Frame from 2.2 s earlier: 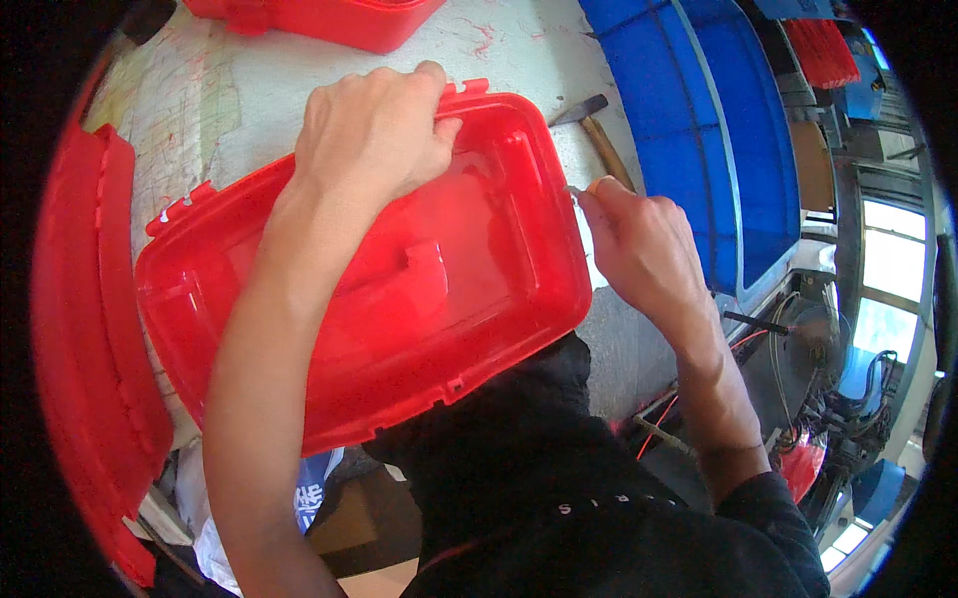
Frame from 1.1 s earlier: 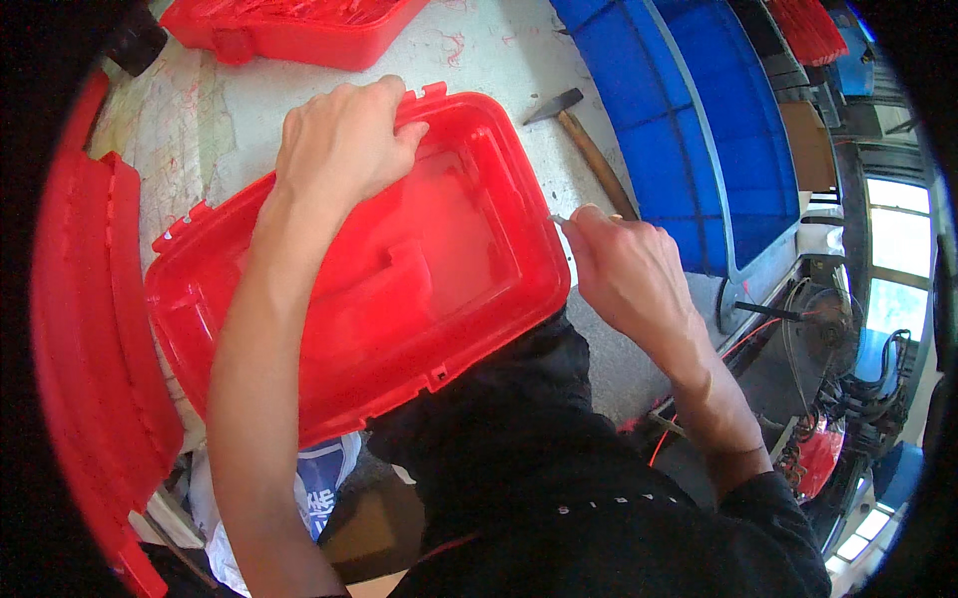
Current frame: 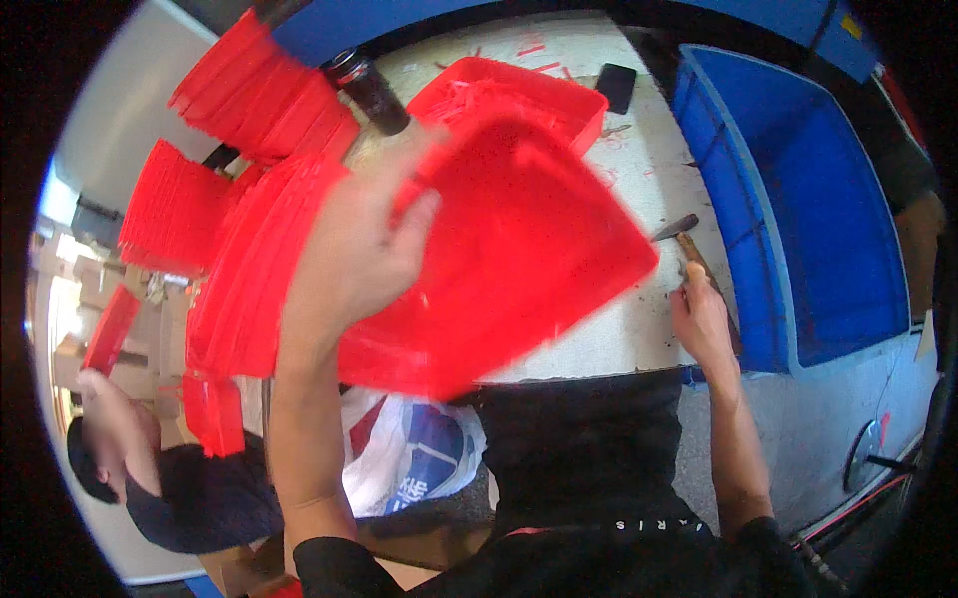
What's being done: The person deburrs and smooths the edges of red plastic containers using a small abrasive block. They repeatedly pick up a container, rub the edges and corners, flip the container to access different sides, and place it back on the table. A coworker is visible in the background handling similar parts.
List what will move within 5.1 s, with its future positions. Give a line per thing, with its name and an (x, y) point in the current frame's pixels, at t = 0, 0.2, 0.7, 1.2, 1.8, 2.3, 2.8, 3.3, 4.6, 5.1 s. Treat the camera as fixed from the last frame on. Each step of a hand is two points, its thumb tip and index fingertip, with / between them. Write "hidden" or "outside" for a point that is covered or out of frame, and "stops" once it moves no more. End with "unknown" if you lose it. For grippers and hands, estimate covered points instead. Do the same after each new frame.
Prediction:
red plastic toolbox lid: (486, 254) (521, 240) (540, 281) (540, 281) (540, 281) (540, 281) (540, 281) (541, 293) (529, 345) (522, 345)
red plastic carry handle: hidden hidden hidden hidden hidden (326, 463) (408, 445) (525, 227) (544, 304) (540, 316)
left hand: (434, 216)/(449, 155) (508, 291)/(520, 223) (464, 415)/(464, 410) (371, 429)/(367, 431) (332, 466)/(330, 467) (317, 462)/(317, 459) (388, 468)/(404, 466) (470, 216)/(471, 223) (535, 229)/(528, 242) (523, 237)/(521, 245)
right hand: (683, 291)/(685, 278) (679, 262)/(675, 246) (694, 228)/(686, 221) (729, 287)/(733, 264) (585, 320)/(577, 299) (472, 442)/(460, 429) (442, 458)/(408, 414) (534, 226)/(538, 225) (537, 314)/(542, 324) (538, 318)/(540, 325)

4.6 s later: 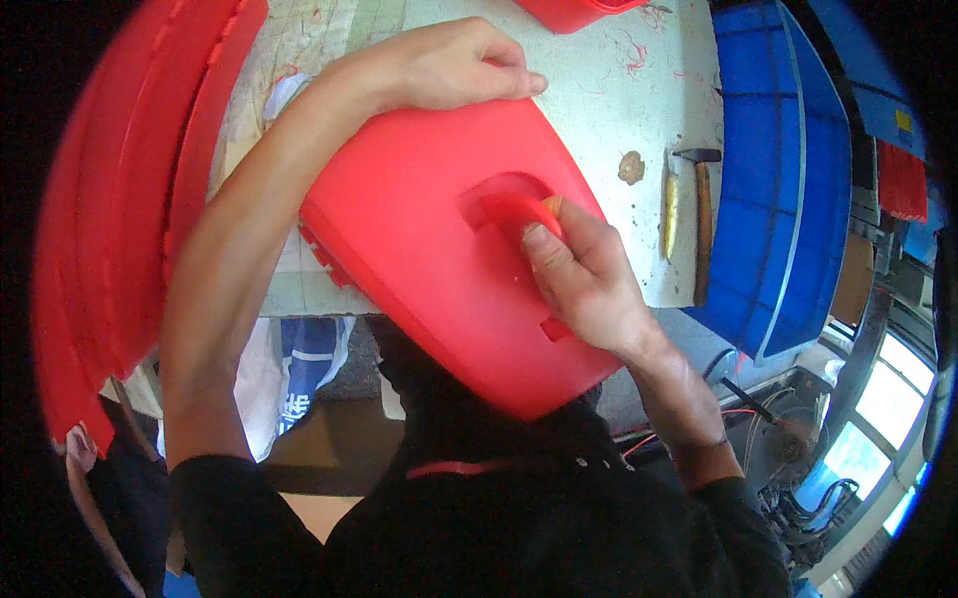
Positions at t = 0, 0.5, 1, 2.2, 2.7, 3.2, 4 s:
red plastic toolbox lid: (464, 247) (458, 250) (480, 251) (485, 261) (476, 259) (475, 258) (531, 237)
yellow-handled trimming knife: (671, 209) (671, 209) (671, 209) (671, 209) (671, 209) (671, 209) (668, 182)
red plastic carry handle: (531, 214) (525, 236) (563, 228) (550, 246) (535, 235) (517, 237) (537, 188)
left hand: (536, 86)/(502, 96) (509, 90)/(489, 98) (528, 90)/(510, 105) (542, 107)/(516, 122) (562, 145)/(525, 126) (556, 151)/(521, 125) (501, 118)/(506, 72)
right hand: (523, 233)/(518, 241) (528, 242)/(518, 246) (566, 240)/(559, 250) (554, 275)/(567, 252) (540, 244)/(542, 269) (506, 263)/(525, 262) (658, 200)/(674, 187)

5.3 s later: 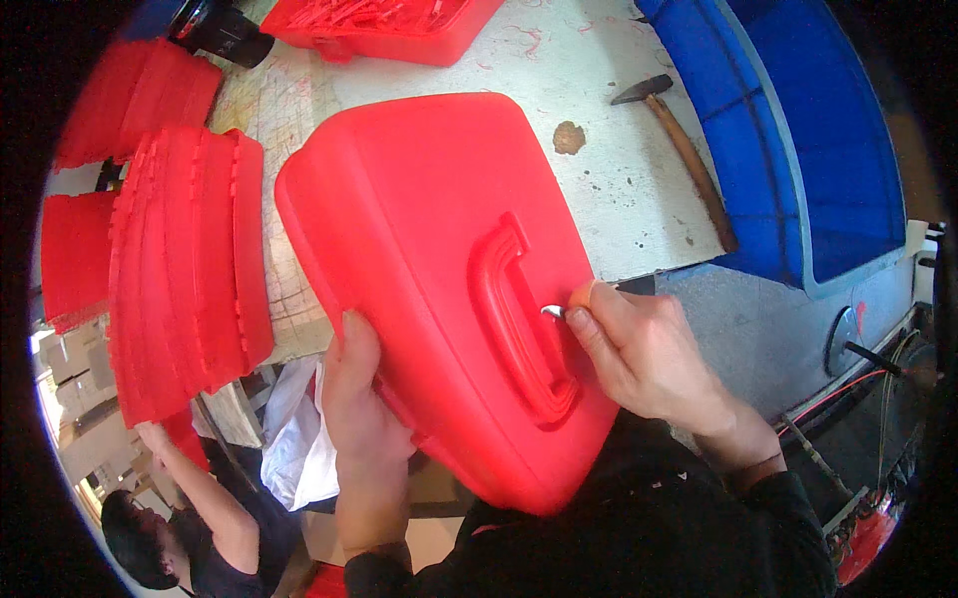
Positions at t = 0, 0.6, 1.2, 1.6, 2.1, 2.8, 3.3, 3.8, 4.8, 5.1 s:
red plastic toolbox lid: (449, 296) (451, 293) (454, 290) hidden (100, 296) (98, 280) stops
yellow-handled trimming knife: (560, 312) (561, 300) (588, 305) (540, 181) (559, 172) stops
red plastic carry handle: (506, 321) (522, 319) (526, 325) hidden hidden hidden hidden hidden hidden hidden
left hand: (331, 320)/(373, 265) (346, 323)/(387, 263) (363, 312)/(382, 262) unknown
right hand: (570, 321)/(589, 322) (573, 309)/(600, 317) (573, 340)/(588, 302) (550, 211)/(546, 179) (629, 271)/(627, 242) (607, 303)/(607, 293) (588, 360)/(572, 342) (594, 402)/(577, 386) (721, 331)/(715, 326) (720, 329)/(719, 320)

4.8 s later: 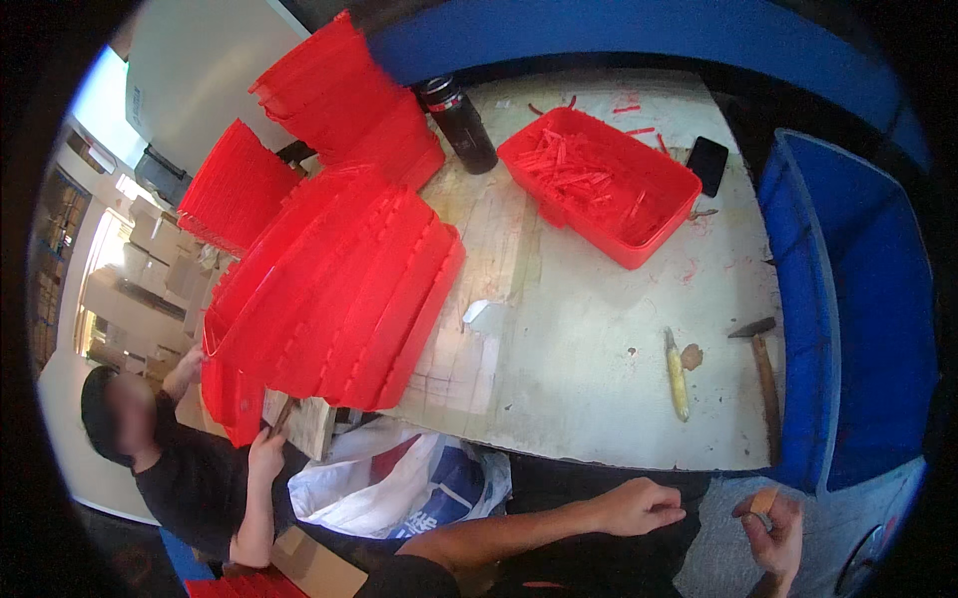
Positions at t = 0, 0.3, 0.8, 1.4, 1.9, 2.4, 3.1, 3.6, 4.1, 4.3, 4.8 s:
red plastic toolbox lid: hidden hidden (904, 327) (819, 334) (877, 190) (553, 338) (592, 392) (597, 402) stops
left hand: (680, 517)/(669, 517) (680, 516)/(677, 515) (611, 398)/(607, 404) (615, 414)/(612, 417) (636, 401)/(637, 389) (512, 427)/(495, 411) (552, 408)/(551, 383) (527, 368)/(525, 326) (521, 390)/(521, 357) (513, 372)/(517, 343) (565, 227)/(559, 198)
right hand: (745, 519)/(742, 516) (744, 518)/(746, 512) (817, 484)/(821, 464) (796, 355)/(799, 327) (884, 259)/(901, 182) (580, 410)/(588, 346) (666, 219)/(657, 210) (643, 192)/(652, 190) (632, 212)/(618, 205) (632, 194)/(631, 186) (648, 211)/(651, 210)

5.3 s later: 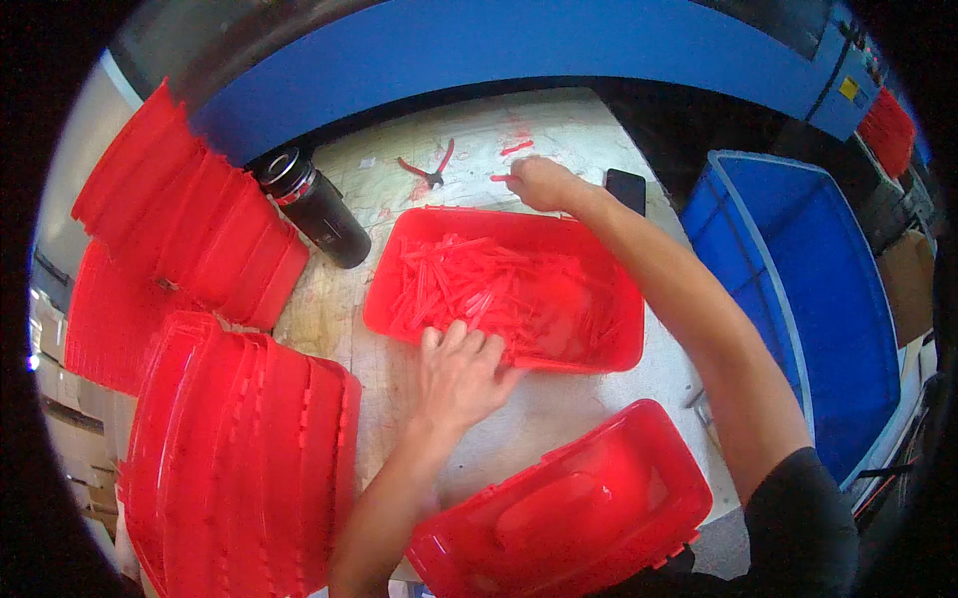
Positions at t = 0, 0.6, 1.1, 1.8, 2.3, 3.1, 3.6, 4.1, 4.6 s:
red plastic toolbox lid: (566, 508) (566, 508) (566, 508) (566, 508) (566, 508) (566, 508) (552, 506) (545, 521) (558, 533)
small red plastic strip: hidden hidden (564, 226) (670, 449) (680, 403) (675, 372) (779, 458) (737, 506) (681, 508)
left hand: (519, 368)/(493, 353) (540, 360)/(508, 349) (517, 373)/(511, 345) (604, 451)/(615, 447) (554, 237)/(562, 234) (649, 401)/(653, 378) (647, 432)/(660, 404) (546, 435)/(517, 426) (557, 439)/(540, 418)
right hand: (516, 183)/(521, 175) (569, 332)/(563, 322) (568, 254)/(567, 250) (684, 459)/(664, 444) (691, 407)/(675, 364) (682, 381)/(672, 370) (791, 450)/(779, 456) (751, 489)/(728, 520) (701, 471)/(670, 491)

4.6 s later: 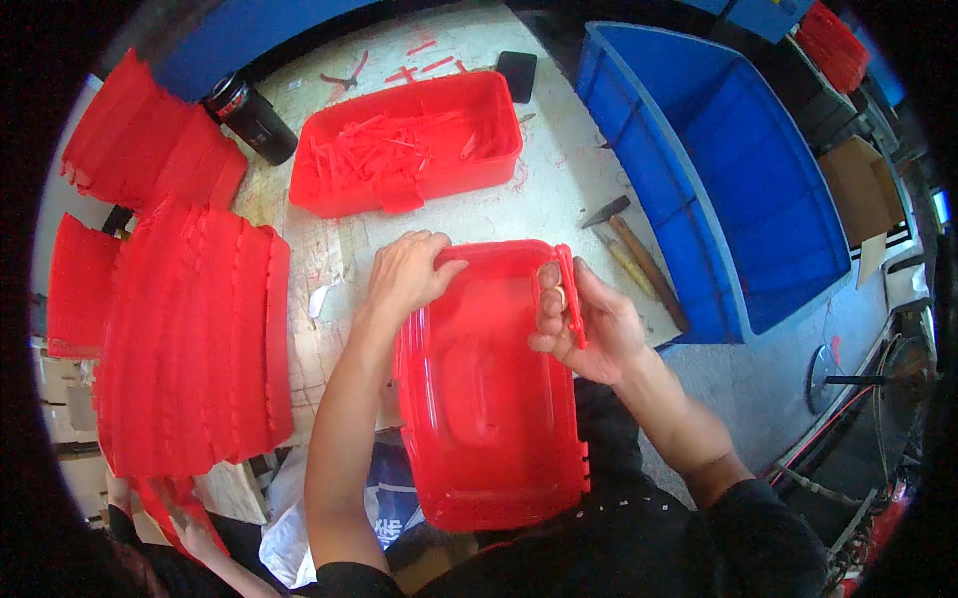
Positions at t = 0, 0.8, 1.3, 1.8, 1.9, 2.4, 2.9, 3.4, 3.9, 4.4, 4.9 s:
red plastic toolbox lid: (488, 386) (486, 378) (486, 378) (480, 377) (481, 375) (481, 373) (495, 368) (500, 366) stops
small red plastic strip: (570, 296) (545, 384) hidden hidden hidden (475, 284) hidden hidden hidden hidden hidden
left hand: (458, 265)/(441, 249) (528, 322)/(556, 323) (446, 259)/(447, 215) (462, 278)/(446, 261) (461, 277)/(444, 262) (451, 269)/(441, 263) (446, 264)/(443, 259) (453, 257)/(441, 252) (445, 260)/(441, 257) stops
right hand: (585, 256)/(548, 271) (552, 400)/(527, 378) (500, 277)/(504, 270) (491, 276)/(493, 268) (488, 273)/(490, 265) (472, 273)/(474, 295) (467, 265)/(474, 277) (472, 247)/(466, 259) (463, 248)/(462, 267) (472, 260)/(465, 273) (466, 249)/(464, 265)

